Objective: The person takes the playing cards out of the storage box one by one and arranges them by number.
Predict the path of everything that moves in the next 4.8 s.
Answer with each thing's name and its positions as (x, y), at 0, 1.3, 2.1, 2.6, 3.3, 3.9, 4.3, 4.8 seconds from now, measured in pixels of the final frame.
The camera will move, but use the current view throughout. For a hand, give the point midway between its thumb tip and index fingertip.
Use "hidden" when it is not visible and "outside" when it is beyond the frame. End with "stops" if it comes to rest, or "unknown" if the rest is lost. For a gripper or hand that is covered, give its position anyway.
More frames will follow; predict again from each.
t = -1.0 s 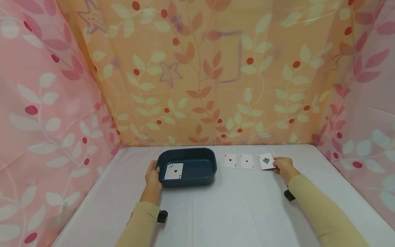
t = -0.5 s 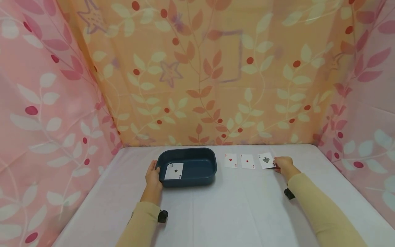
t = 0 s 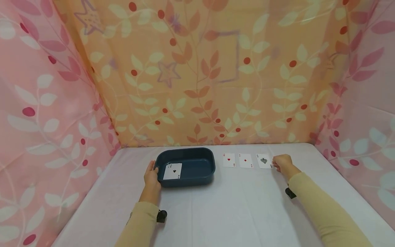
right hand: (275, 162) (240, 157) (219, 157) (208, 158) (184, 166) (178, 168) (177, 171) (177, 173)

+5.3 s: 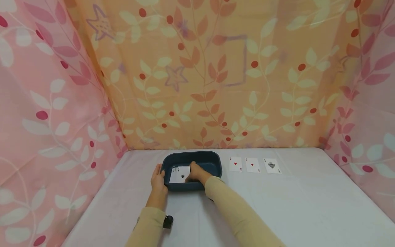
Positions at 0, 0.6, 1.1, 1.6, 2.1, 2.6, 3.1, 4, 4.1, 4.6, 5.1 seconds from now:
ace of clubs card: (183, 176) (183, 171) (192, 167) (203, 166) (211, 165) (220, 165) (229, 167) (248, 165) (250, 165) (263, 164) (273, 164)
right hand: (186, 176) (186, 167) (196, 161) (207, 163) (215, 163) (225, 163) (235, 166) (253, 164) (256, 164) (270, 164) (281, 164)

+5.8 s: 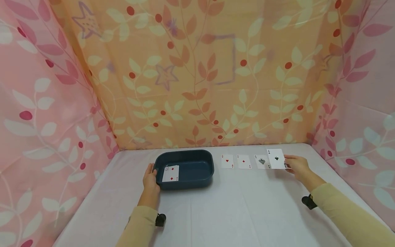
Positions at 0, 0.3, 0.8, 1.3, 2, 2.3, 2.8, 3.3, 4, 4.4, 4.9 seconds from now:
right hand: (286, 160) (290, 162) (292, 163) (293, 161) (297, 161) (292, 158) (275, 154) (257, 155) (235, 157) (225, 159) (211, 162)

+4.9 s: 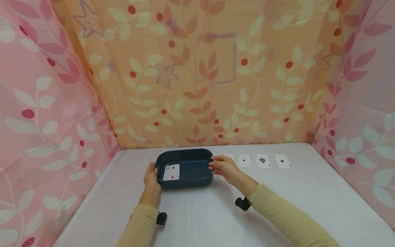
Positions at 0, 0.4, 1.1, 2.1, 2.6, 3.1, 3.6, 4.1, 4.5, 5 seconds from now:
two of diamonds card: (173, 172) (173, 172) (173, 172) (172, 174) (172, 174) (171, 170) (173, 168) (180, 163) (192, 161) (201, 162)
right hand: (211, 161) (202, 162) (183, 166) (175, 174) (175, 174) (173, 171) (175, 165) (184, 161) (195, 160) (205, 162)

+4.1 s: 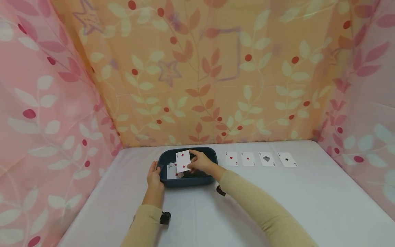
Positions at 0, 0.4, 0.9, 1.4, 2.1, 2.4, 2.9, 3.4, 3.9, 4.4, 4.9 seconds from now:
two of diamonds card: (183, 161) (195, 160) (204, 161) (212, 164) (222, 168) (225, 168) (233, 172) (233, 176) (233, 178) (235, 178) (236, 178)
right hand: (187, 159) (198, 159) (209, 160) (216, 163) (227, 168) (231, 169) (238, 173) (239, 177) (240, 179) (244, 180) (243, 182)

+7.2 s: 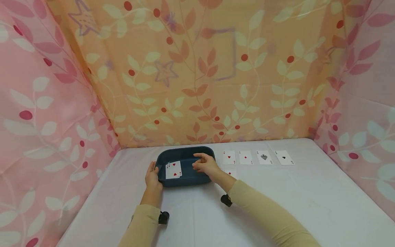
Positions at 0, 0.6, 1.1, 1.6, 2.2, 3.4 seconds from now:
right hand: (192, 160) (176, 167) (176, 168) (176, 173) (178, 174) (178, 169)

